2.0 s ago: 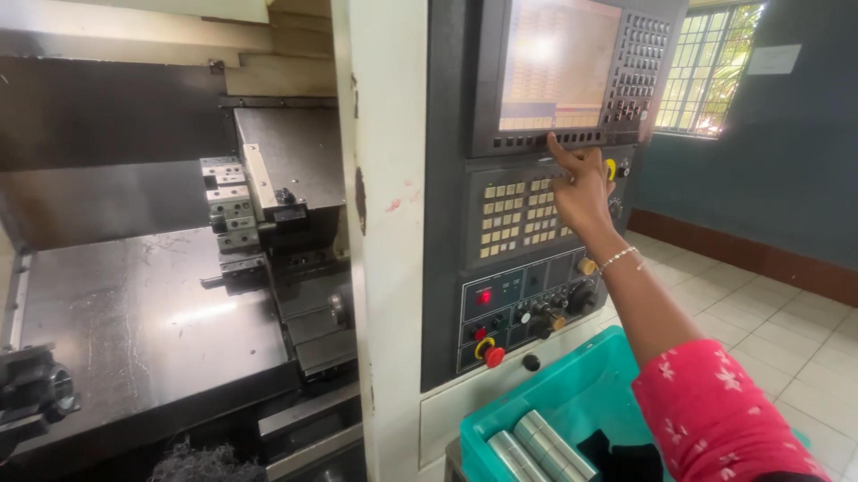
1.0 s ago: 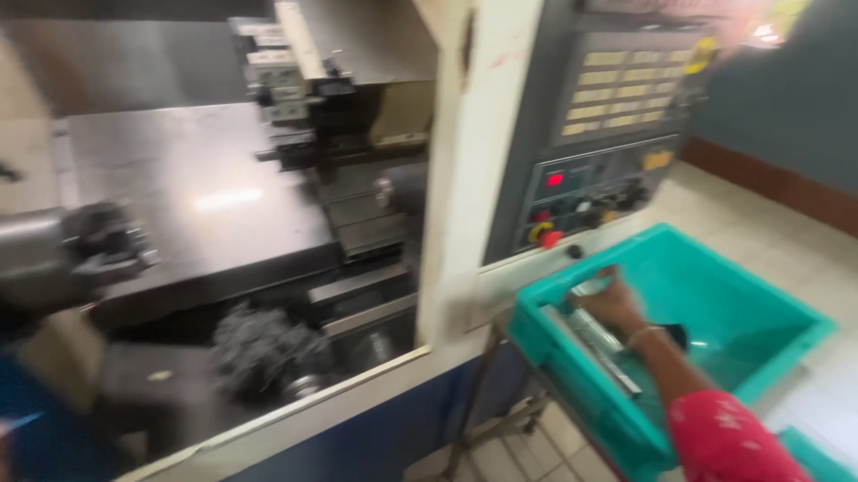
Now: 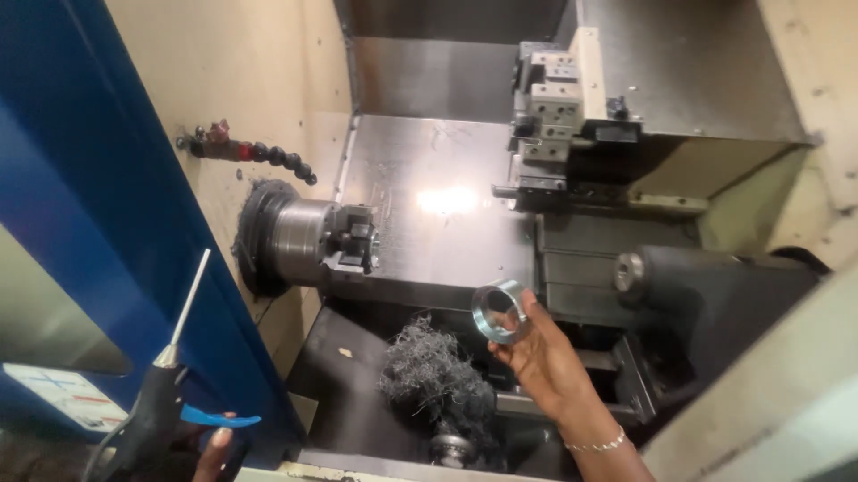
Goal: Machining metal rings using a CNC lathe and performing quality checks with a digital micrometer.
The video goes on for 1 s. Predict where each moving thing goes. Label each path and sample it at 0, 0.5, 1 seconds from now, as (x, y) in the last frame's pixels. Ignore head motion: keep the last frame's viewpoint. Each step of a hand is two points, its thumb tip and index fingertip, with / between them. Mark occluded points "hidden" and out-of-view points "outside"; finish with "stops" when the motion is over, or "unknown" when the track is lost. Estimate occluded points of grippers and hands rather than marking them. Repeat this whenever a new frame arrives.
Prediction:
shiny metal ring: (500, 312) (411, 240) (391, 209)
right hand: (531, 295)/(501, 301) (420, 226)/(406, 233) (397, 189)/(376, 219)

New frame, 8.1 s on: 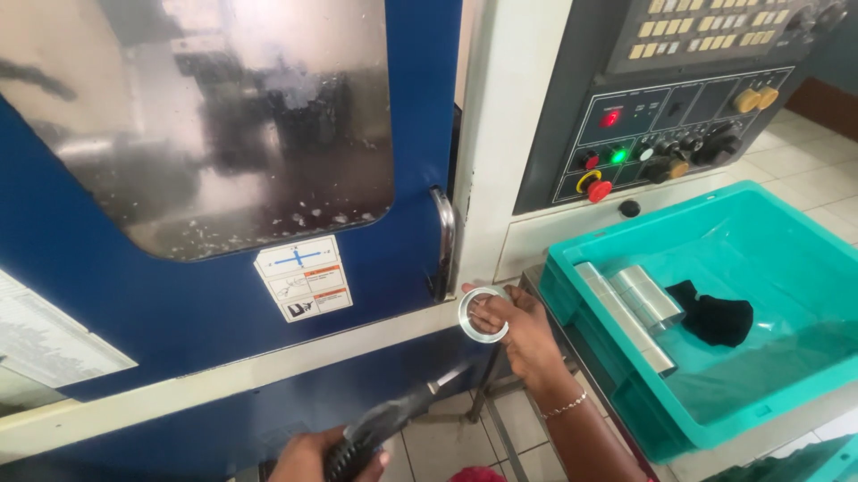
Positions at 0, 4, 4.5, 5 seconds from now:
black air blow gun: (375, 428) hidden (689, 394) hidden
shiny metal ring: (484, 315) (539, 362) (444, 386) (361, 406)
right hand: (483, 302)/(478, 291) (542, 353)/(531, 334) unknown

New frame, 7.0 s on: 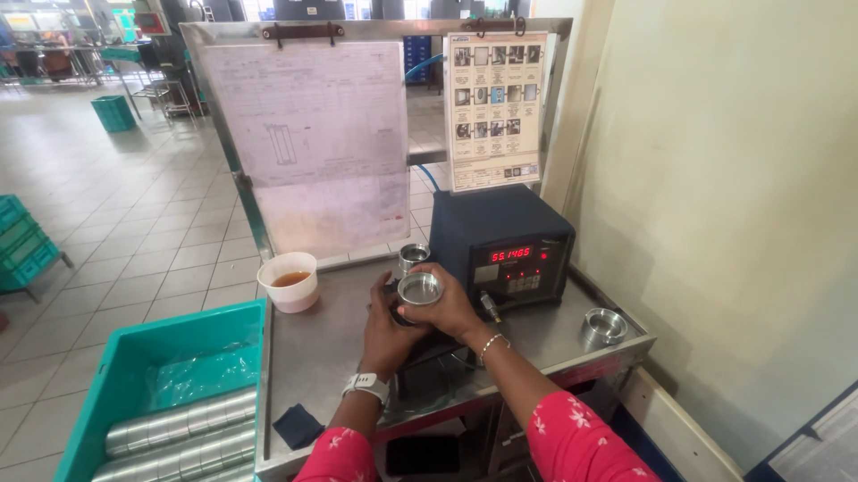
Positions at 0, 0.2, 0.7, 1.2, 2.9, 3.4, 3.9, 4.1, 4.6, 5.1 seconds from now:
shiny metal ring: (420, 291) (419, 291) (417, 295) (427, 298) (424, 298) (327, 323) hidden hidden hidden hidden
left hand: (431, 322)/(385, 272) (435, 323)/(386, 272) (431, 319)/(387, 272) (444, 308)/(416, 275) (432, 325)/(439, 279) (325, 350)/(334, 312) (503, 416)/(500, 302) outside unknown
right hand: (400, 311)/(410, 274) (405, 312)/(408, 275) (398, 315)/(427, 280) (461, 289)/(459, 289) unknown

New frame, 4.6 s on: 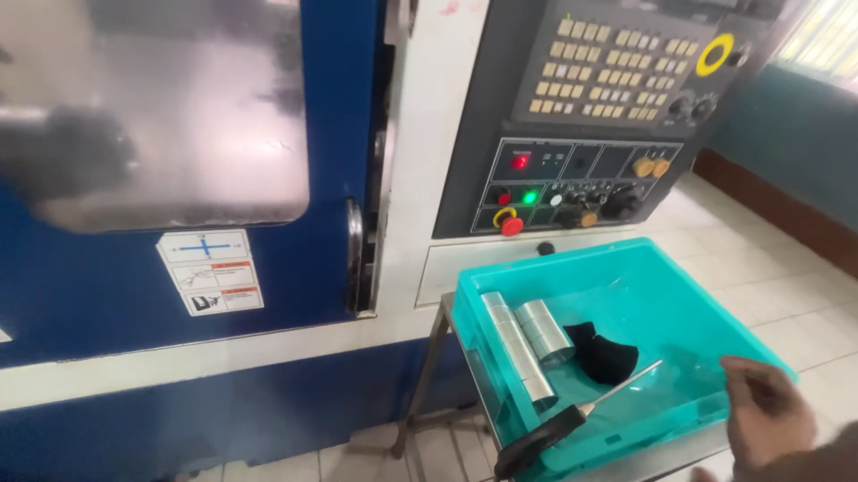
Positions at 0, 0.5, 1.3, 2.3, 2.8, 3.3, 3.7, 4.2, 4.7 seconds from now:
black air blow gun: (543, 439) (564, 400) (357, 275) (91, 284) outside (95, 171) (213, 120) (62, 210) (9, 196)
blue sliding lathe door: (181, 147) (181, 147) (105, 71) outside outside outside stops
shiny metal ring: hidden hidden hidden hidden (108, 156) (108, 156) (108, 156) (108, 156) (155, 196)
shiny metal ring: (532, 313) (532, 313) (615, 295) (261, 280) (253, 199) (269, 206) (298, 227) (200, 196) (110, 126)
left hand: (657, 445)/(741, 363) outside/(526, 448) (373, 290)/(336, 248) (109, 293)/(94, 284) outside unknown
right hand: (729, 372)/(727, 365) (572, 354)/(564, 303) (629, 288)/(616, 299) (330, 274)/(281, 286) (281, 192)/(267, 201) (283, 192)/(280, 210) (314, 214)/(306, 223) (206, 183)/(201, 196) (115, 102)/(103, 130)

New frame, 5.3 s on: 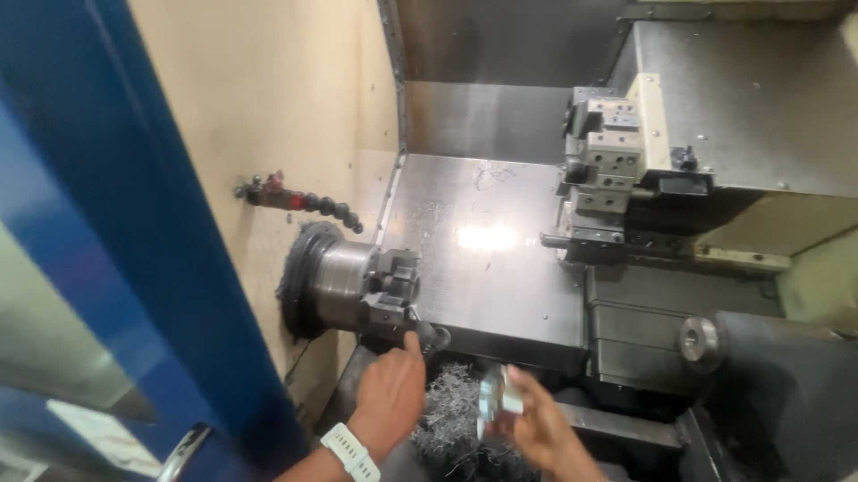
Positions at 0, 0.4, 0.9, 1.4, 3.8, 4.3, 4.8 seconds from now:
shiny metal ring: (487, 410) hidden hidden hidden hidden hidden outside
shiny metal ring: (505, 399) (548, 475) (544, 468) (525, 460) (419, 299) hidden hidden
right hand: (513, 372)/(492, 381) (575, 465)/(557, 454) (567, 450)/(545, 448) (544, 449)/(536, 436) (418, 296)/(423, 293) (426, 322)/(424, 314) outside

